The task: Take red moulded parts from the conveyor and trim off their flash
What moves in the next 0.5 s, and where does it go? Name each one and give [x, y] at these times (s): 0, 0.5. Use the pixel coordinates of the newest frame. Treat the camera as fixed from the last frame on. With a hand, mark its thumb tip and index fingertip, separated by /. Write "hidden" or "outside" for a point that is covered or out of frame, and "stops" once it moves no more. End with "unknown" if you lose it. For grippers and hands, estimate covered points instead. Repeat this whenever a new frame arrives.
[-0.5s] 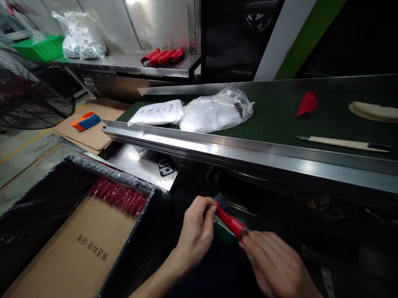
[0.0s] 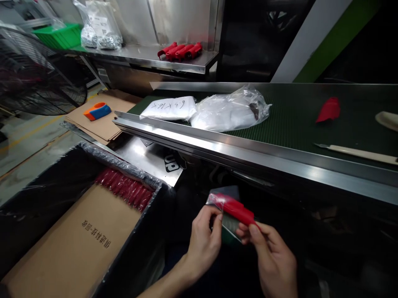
red moulded plastic part: [235, 209] [198, 216]
small clear plastic bag: [223, 198] [200, 211]
left hand: [220, 215]/[224, 220] [219, 229]/[220, 231]
right hand: [252, 231]/[246, 225] [232, 239]/[214, 232]

